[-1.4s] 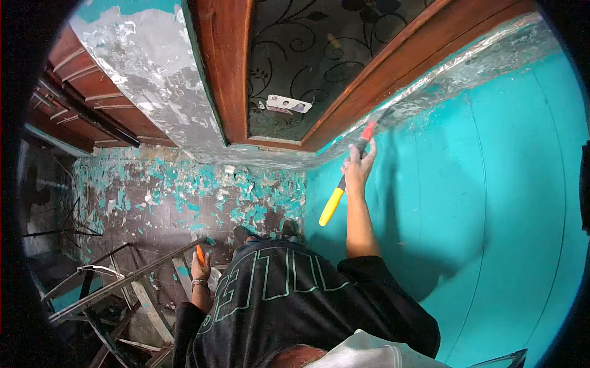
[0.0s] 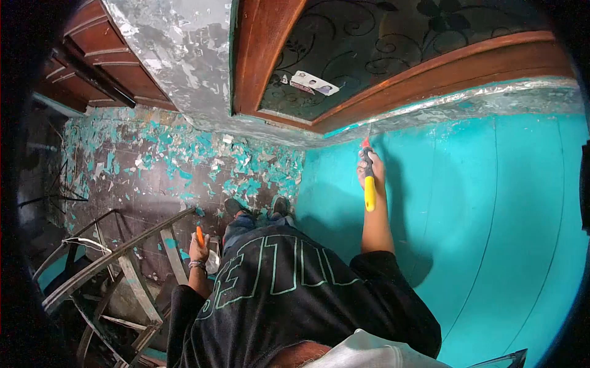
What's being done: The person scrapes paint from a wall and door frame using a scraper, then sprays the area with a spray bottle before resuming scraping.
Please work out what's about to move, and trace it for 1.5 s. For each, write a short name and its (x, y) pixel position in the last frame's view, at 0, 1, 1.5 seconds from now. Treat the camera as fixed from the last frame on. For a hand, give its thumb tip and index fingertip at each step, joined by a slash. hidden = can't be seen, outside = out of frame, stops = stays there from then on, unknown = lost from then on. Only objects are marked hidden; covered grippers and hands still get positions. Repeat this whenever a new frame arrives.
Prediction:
yellow-handled paint scraper: (368, 171) (365, 157) (360, 151)
right hand: (369, 152)/(367, 147) (363, 139)/(362, 137) (356, 138)/(354, 136)

